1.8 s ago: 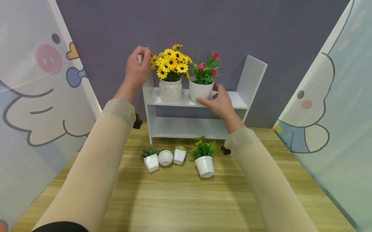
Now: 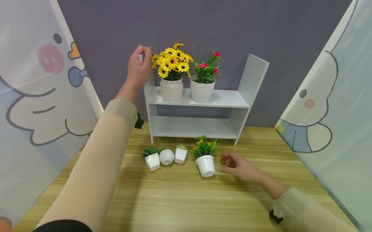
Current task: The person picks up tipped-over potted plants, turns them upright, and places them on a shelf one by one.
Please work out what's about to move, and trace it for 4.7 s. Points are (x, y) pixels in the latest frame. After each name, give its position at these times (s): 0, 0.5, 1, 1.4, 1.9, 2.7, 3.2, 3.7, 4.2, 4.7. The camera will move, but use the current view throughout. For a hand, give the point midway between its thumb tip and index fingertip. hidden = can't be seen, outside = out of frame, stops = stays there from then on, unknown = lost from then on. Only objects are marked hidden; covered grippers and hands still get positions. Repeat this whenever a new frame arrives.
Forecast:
yellow flowers with green leaves in smooth white pot: (205, 160) (205, 160) (205, 160) (206, 161) (209, 158) (211, 154) (212, 153) stops
right hand: (221, 165) (214, 168) (209, 167) (209, 167) (213, 165) (215, 165) (216, 163) (215, 165) (212, 164) (214, 162)

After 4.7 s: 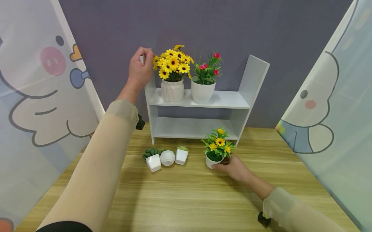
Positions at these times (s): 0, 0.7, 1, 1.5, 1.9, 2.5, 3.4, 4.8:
yellow flowers with green leaves in smooth white pot: (215, 152) (219, 139) (222, 133) (233, 115) (237, 100) (238, 92) (235, 87) (235, 86)
right hand: (214, 163) (219, 155) (223, 147) (233, 126) (237, 110) (240, 100) (236, 95) (241, 99)

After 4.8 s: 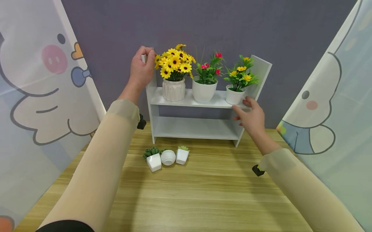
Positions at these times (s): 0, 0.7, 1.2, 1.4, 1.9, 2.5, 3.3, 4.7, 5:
right hand: (242, 100) (239, 123) (217, 149) (211, 157) (194, 164) (183, 163) (185, 160) (185, 155) (186, 155)

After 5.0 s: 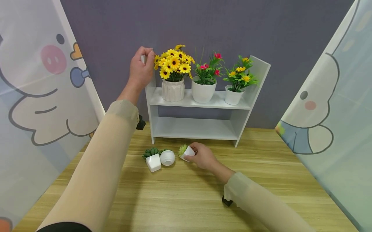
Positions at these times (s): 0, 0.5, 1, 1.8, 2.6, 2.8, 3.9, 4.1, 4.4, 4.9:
light green succulent in square white pot: (187, 153) (189, 153) (192, 154) (195, 154) (200, 148) (206, 145) (229, 133) stops
right hand: (186, 155) (190, 156) (194, 158) (197, 158) (202, 150) (208, 146) (234, 134) stops

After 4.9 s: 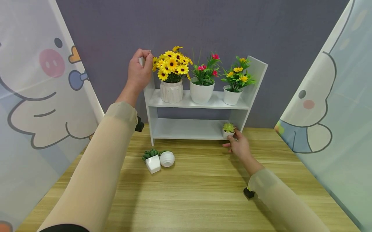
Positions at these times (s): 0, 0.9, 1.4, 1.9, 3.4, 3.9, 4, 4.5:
right hand: (234, 133) (233, 135) (232, 144) (211, 154) (168, 162) stops

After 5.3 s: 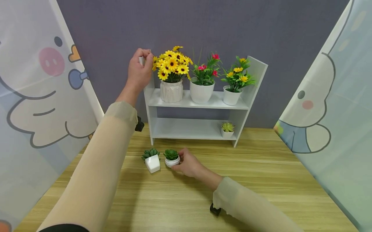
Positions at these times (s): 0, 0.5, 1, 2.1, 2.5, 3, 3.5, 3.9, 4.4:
green succulent in round ribbed white pot: (172, 159) (172, 160) (172, 161) (182, 143) (190, 134) (194, 131) (195, 129) stops
right hand: (173, 164) (173, 167) (172, 166) (182, 146) (191, 137) (195, 133) stops

